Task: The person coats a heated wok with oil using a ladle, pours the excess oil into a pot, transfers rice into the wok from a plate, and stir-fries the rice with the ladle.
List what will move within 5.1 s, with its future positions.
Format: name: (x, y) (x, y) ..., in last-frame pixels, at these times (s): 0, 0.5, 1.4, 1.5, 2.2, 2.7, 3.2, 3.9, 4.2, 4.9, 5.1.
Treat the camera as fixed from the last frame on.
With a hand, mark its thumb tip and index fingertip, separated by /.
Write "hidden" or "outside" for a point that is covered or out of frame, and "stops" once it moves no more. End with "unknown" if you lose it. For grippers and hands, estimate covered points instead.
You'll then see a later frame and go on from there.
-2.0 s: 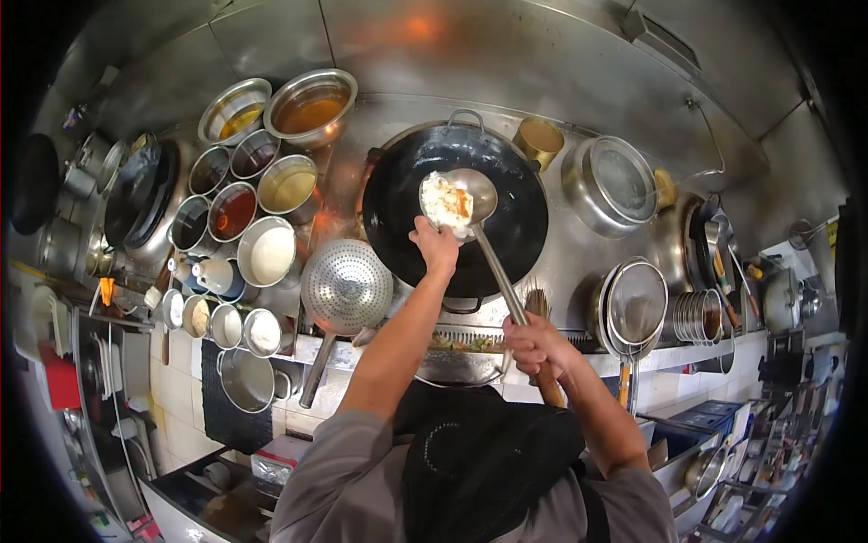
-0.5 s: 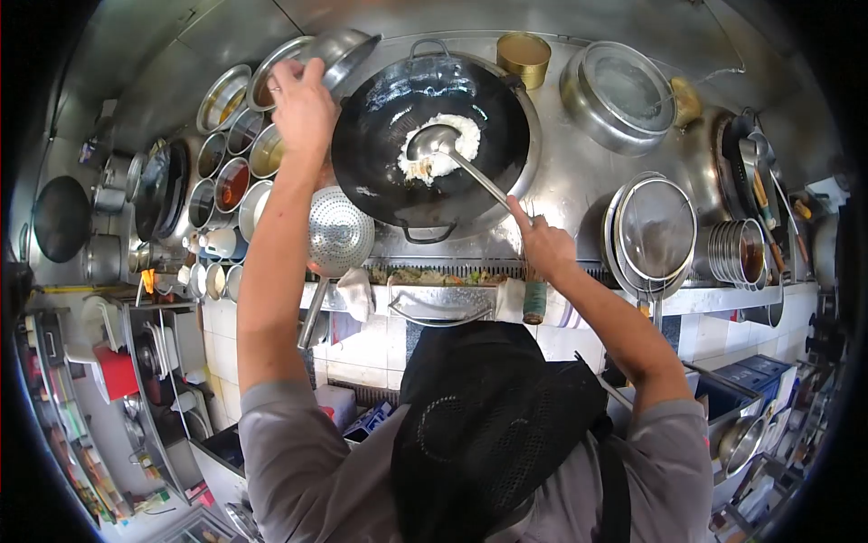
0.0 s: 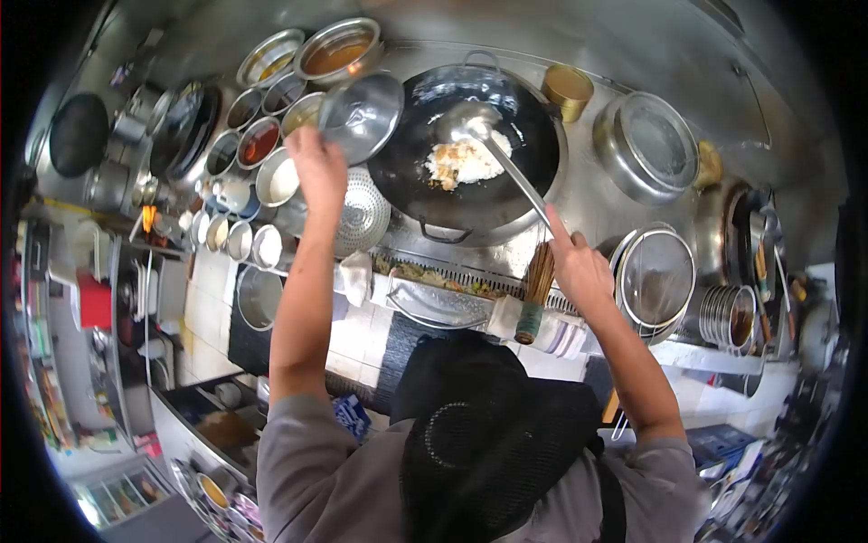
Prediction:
long-handled steel ladle: (513, 171) (490, 206) (488, 229) (492, 218) (517, 178) (486, 191) (467, 195) (519, 225) (486, 268) (494, 269) (486, 211)
black wok: (464, 148) (464, 148) (464, 148) (464, 148) (464, 148) (462, 147) (468, 147) (460, 151) (453, 183) (456, 186) (463, 181)
shallow steel bowl: (359, 118) (236, 438) outside outside hidden hidden hidden hidden hidden hidden hidden
white cloth: (355, 276) (355, 276) (355, 276) (355, 276) (369, 254) (433, 233) (442, 233) (430, 240) (425, 269) (419, 267) (424, 302)
white cooked rice: (465, 160) (435, 166) (428, 172) (431, 169) (447, 157) (430, 158) (434, 157) (436, 173) (431, 196) (433, 189) (448, 134)
left hand: (328, 141)/(322, 130) (258, 448)/(257, 450) (312, 464)/(315, 465) (313, 398)/(310, 396) (374, 246)/(375, 236) (443, 218)/(443, 215) (450, 226)/(452, 223) (440, 233)/(442, 227) (432, 256)/(438, 257) (431, 258)/(434, 248) (434, 297)/(434, 284)
right hand: (560, 248)/(554, 206) (521, 250)/(518, 221) (522, 278)/(526, 251) (523, 275)/(525, 247) (534, 247)/(542, 223) (505, 242)/(511, 214) (488, 236)/(496, 212) (539, 293)/(548, 266) (541, 325)/(532, 291) (543, 315)/(535, 283) (515, 274)/(520, 239)

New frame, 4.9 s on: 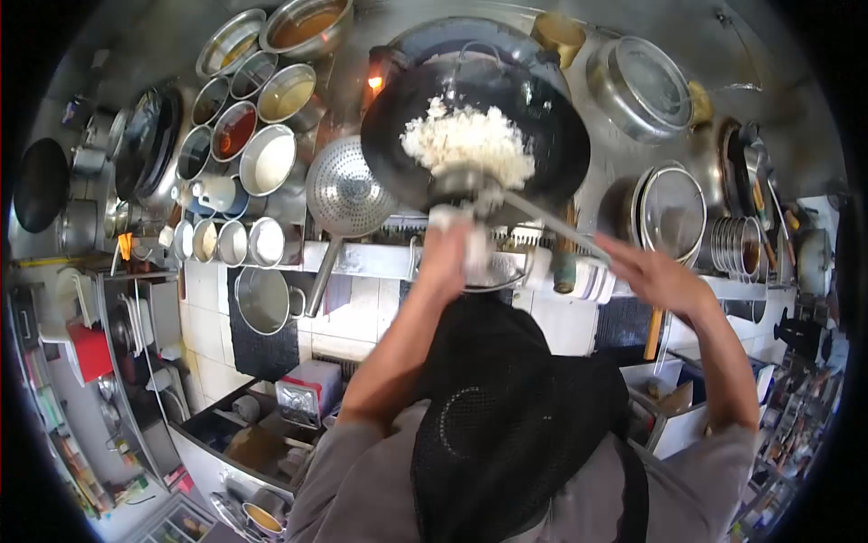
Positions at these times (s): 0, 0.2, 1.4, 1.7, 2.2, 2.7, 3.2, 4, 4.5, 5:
long-handled steel ladle: (549, 221) (520, 162) (530, 161) (530, 165) (505, 153) (494, 160) (504, 131) (531, 150) (550, 115) (481, 121)
black wok: (475, 140) (474, 135) (475, 103) (471, 103) stops
white cloth: (461, 231) (460, 268) (455, 192) stops
white cooked rice: (468, 143) (464, 85) (452, 114) (444, 111) (441, 110) (443, 112) (438, 114) (448, 118) (447, 101) (439, 108)
left hand: (472, 219)/(470, 208) (468, 261)/(465, 247) (463, 183)/(462, 179) (462, 185)/(457, 181) stops
right hand: (608, 262)/(593, 230) (559, 224)/(560, 187) (557, 230)/(559, 194) (557, 235)/(558, 200) (538, 215)/(538, 181) (533, 202)/(528, 173) (526, 178)/(527, 149) (595, 195)/(583, 161) (563, 166)/(566, 140) (504, 151)/(507, 129)

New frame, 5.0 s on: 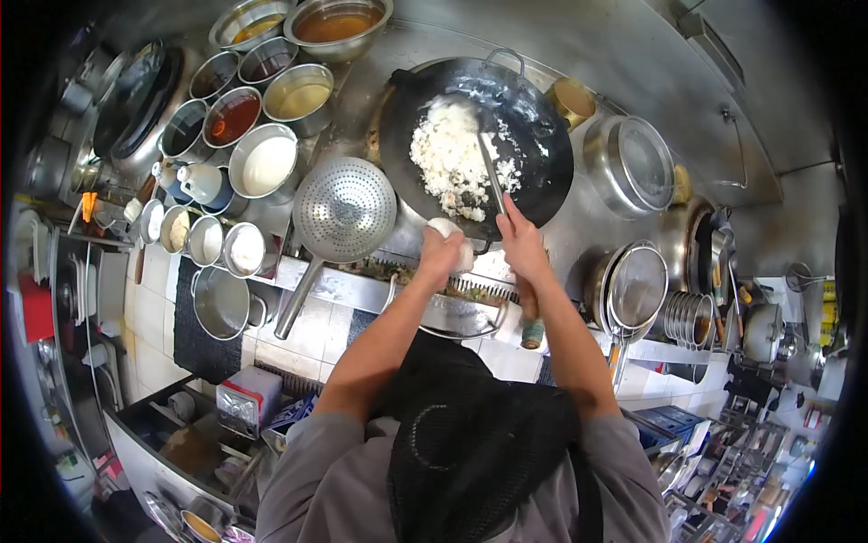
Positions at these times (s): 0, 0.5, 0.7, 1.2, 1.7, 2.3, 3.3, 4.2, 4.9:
long-handled steel ladle: (494, 179) (506, 212) (494, 222) (489, 251) (510, 219) (540, 199) (502, 215) (530, 253) (533, 174)
white cooked rice: (457, 156) (446, 166) (445, 168) (452, 162) (458, 150) (459, 148) (453, 176) (457, 162) (456, 147)
right hand: (509, 214)/(515, 193) (520, 281)/(523, 252) (521, 283)/(523, 254) (517, 298)/(519, 268) (535, 277)/(537, 249) (533, 228)/(541, 212) (525, 276)/(527, 246) (559, 302)/(557, 271) (521, 204)/(532, 189)

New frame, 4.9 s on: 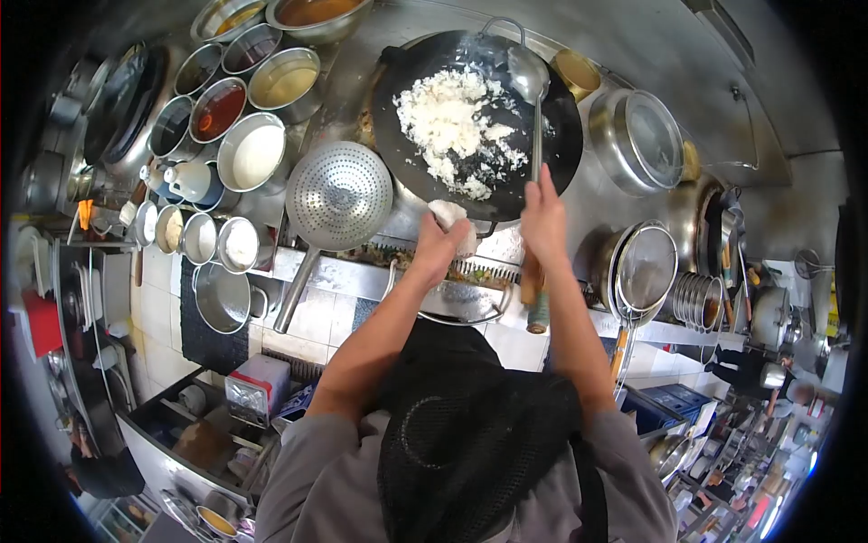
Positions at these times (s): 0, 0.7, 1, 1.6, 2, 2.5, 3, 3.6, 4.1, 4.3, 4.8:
long-handled steel ladle: (536, 152) (517, 203) (510, 207) (539, 178) (551, 157) (529, 162) (547, 156) (571, 197) (477, 172) (520, 220) (513, 207)
white cooked rice: (452, 125) (443, 145) (449, 147) (444, 128) (445, 125) (439, 127) (444, 146) (459, 157) (472, 145) (457, 134) (457, 130)
right hand: (524, 184)/(536, 168) (530, 281)/(534, 244) (536, 288)/(539, 252) (570, 232)/(569, 207) (590, 214)/(584, 186) (538, 195)/(539, 178) (557, 204)/(563, 183) (623, 261)/(616, 228) (509, 232)/(506, 198) (557, 274)/(548, 236) (540, 257)/(538, 220)

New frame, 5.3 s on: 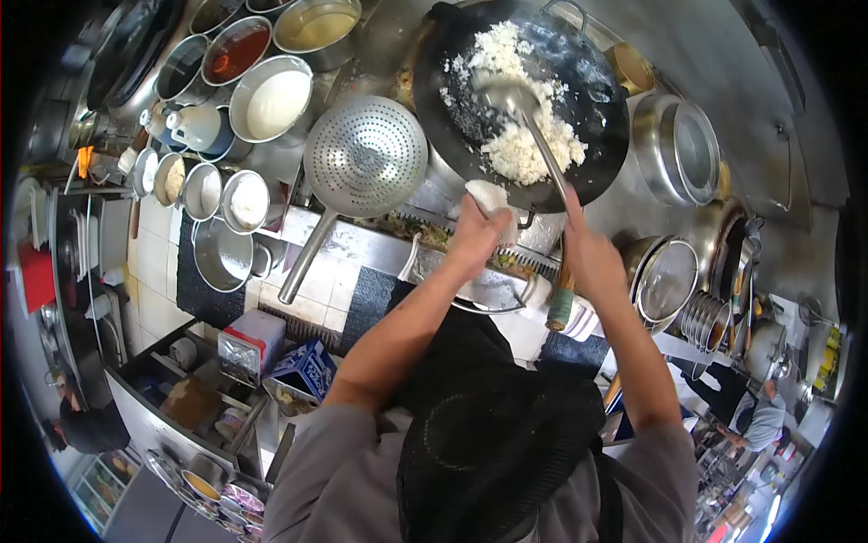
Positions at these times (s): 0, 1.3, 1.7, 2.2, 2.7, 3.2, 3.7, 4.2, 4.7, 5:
long-handled steel ladle: (548, 157) (613, 208) (621, 174) (577, 150) (595, 125) (532, 189) (570, 202) (568, 206) (595, 160) (561, 143)
white cooked rice: (518, 109) (517, 99) (514, 88) (512, 83) (503, 99) (514, 120) (511, 134) (513, 107) (509, 83) (509, 84)
right hand: (566, 227)/(572, 189) (647, 262)/(642, 228) (650, 230)/(646, 200) (582, 190)/(588, 172) (578, 163)/(590, 144) (553, 253)/(563, 218) (583, 287)/(589, 251) (590, 271)/(593, 237) (610, 220)/(618, 189) (571, 177)/(585, 155)

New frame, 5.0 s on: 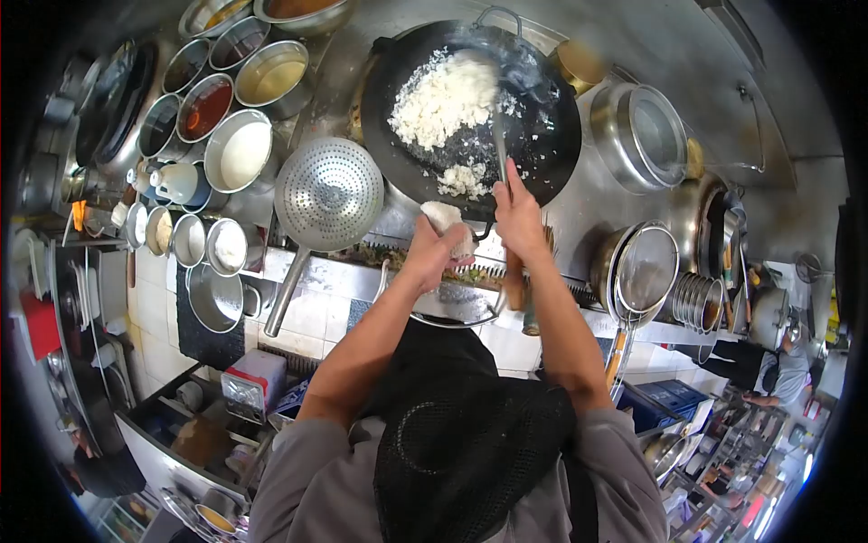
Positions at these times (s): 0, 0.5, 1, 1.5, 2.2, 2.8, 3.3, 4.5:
long-handled steel ladle: (502, 152) (506, 172) (469, 204) (509, 214) (546, 266) (515, 232) (519, 236) (554, 229)
black wok: (472, 121) (464, 122) (465, 126) (468, 125) (476, 150) (466, 212) (476, 176) (475, 127)
white cloth: (446, 224) (449, 223) (449, 223) (446, 223) (446, 263) (439, 339) (455, 257) (441, 224)
white cooked rice: (443, 106) (434, 127) (435, 141) (436, 150) (443, 176) (473, 123) (457, 180) (455, 151)
left hand: (463, 223)/(450, 211) (461, 225)/(450, 215) (463, 223)/(448, 213) (461, 222)/(447, 213) (467, 249)/(468, 242) (452, 318)/(449, 303) (462, 267)/(463, 260) (456, 220)/(456, 213)
right hand: (516, 184)/(528, 160) (507, 225)/(516, 191) (503, 269)/(506, 234) (533, 296)/(539, 257) (591, 322)/(589, 293) (549, 286)/(550, 250) (565, 292)/(558, 258) (575, 308)/(576, 275)

